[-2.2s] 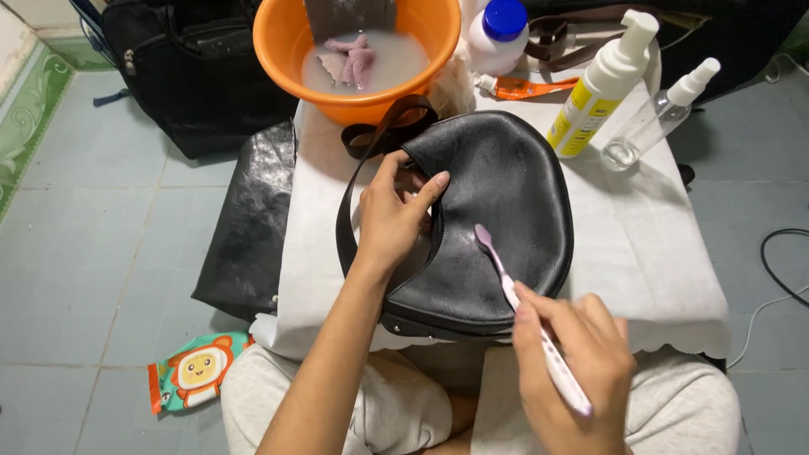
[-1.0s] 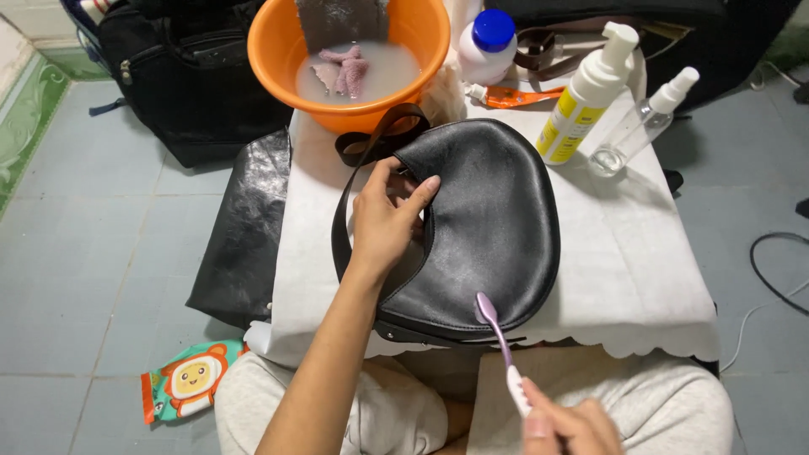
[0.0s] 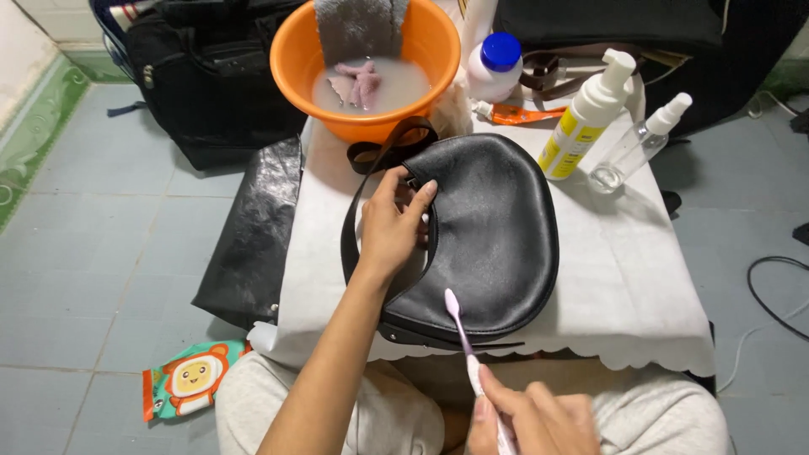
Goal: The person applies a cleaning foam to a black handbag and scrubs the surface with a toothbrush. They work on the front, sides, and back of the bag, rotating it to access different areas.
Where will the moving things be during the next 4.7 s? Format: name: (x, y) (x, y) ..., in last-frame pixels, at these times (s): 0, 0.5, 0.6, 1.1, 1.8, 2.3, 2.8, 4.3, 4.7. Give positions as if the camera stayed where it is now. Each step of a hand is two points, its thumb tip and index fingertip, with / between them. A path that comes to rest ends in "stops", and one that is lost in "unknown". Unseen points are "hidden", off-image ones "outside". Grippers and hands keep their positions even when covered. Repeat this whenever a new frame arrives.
purple and white toothbrush: (475, 372) (534, 235) (523, 238) (482, 226) (496, 226) (511, 214) (486, 198) (622, 236) (699, 339)
left hand: (432, 183)/(418, 177) (417, 180)/(420, 195) (416, 179)/(420, 195) (420, 183)/(425, 195) (414, 181)/(422, 196) (411, 190)/(420, 181) (410, 194)/(421, 184) (441, 189)/(421, 199) (432, 211)/(409, 195)
right hand: (497, 406)/(485, 399) (520, 247)/(519, 242) (514, 251)/(523, 270) (475, 232)/(461, 222) (489, 217)/(479, 229) (503, 213)/(484, 207) (481, 194)/(473, 203) (601, 249)/(609, 262) (721, 344)/(703, 328)

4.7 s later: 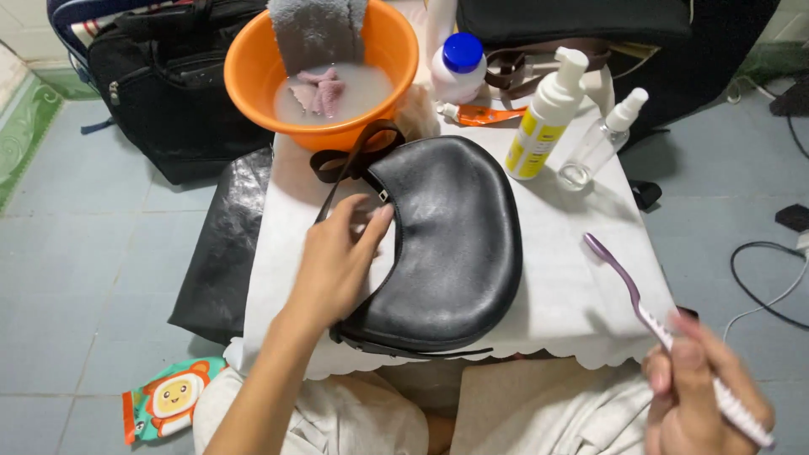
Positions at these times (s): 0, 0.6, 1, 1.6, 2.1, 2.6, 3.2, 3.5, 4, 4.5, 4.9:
black leather crescent handbag: (445, 243) (445, 243) (447, 246) (443, 238) (452, 249) (431, 236) (298, 269) (300, 276) (293, 282) (349, 267) (324, 314)
purple and white toothbrush: (667, 336) (643, 360) (603, 366) (474, 396) (473, 396) (473, 373) (381, 392) (437, 284) (417, 296) (538, 288) (429, 368)
left hand: (390, 219)/(371, 203) (436, 370)/(404, 271) (414, 378)/(408, 287) (401, 349)/(389, 277) (382, 353)/(402, 282) (391, 354)/(399, 280) (308, 374)/(163, 299) (287, 380)/(208, 317) (272, 398)/(199, 357) (282, 369)/(231, 292) (315, 348)/(299, 256)
right hand: (687, 341)/(672, 324) (729, 436)/(645, 353) (586, 426)/(591, 364) (475, 415)/(468, 384) (479, 408)/(468, 382) (474, 406)/(478, 377) (412, 403)/(389, 371) (434, 339)/(420, 317) (437, 340)/(414, 300) (544, 322)/(540, 273) (467, 391)/(452, 342)

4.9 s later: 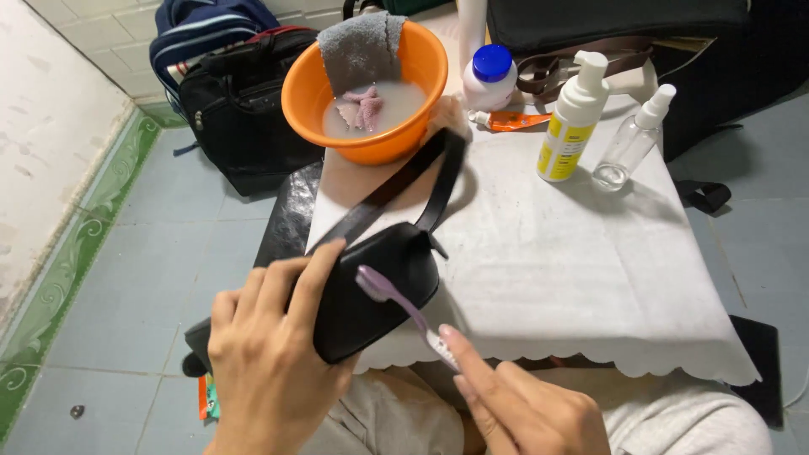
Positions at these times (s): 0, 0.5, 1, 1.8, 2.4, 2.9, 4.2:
black leather crescent handbag: (354, 297) (353, 316) (432, 306) (424, 312) (440, 300) (449, 279) (445, 276)
purple and white toothbrush: (442, 348) (463, 339) (556, 365) (544, 354) (536, 299) (507, 295) (510, 369)
left hand: (345, 325)/(330, 242) (329, 352)/(325, 280) (474, 358)/(493, 339) (428, 372)/(377, 321) (453, 373)/(404, 312) (492, 327)/(433, 302) (439, 359)/(353, 232)
right hand: (478, 372)/(463, 324) (468, 375)/(463, 330) (569, 396)/(564, 355) (595, 398)/(556, 329) (553, 348)/(522, 297) (532, 304)/(519, 273) (556, 450)/(521, 335)

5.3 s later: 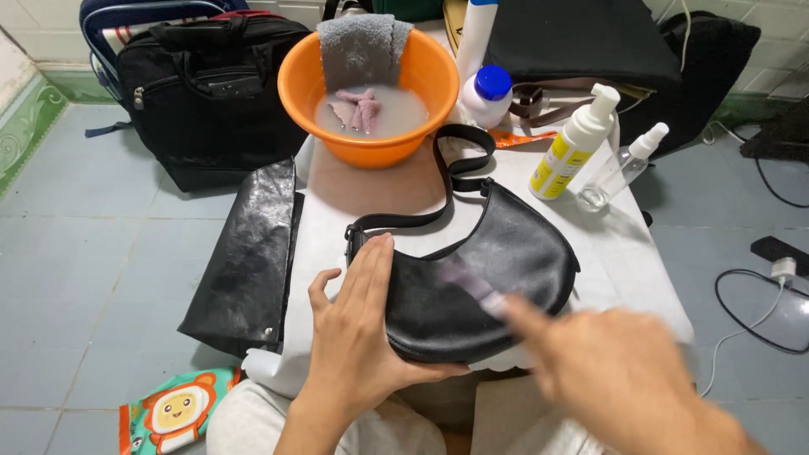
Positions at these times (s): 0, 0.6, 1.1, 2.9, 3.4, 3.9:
purple and white toothbrush: (503, 308) (516, 297) (481, 337) (600, 328) (616, 347) (632, 365)
right hand: (522, 343)/(495, 304) (540, 351)/(511, 304) (522, 381)/(501, 321) (599, 375)/(587, 329) unknown

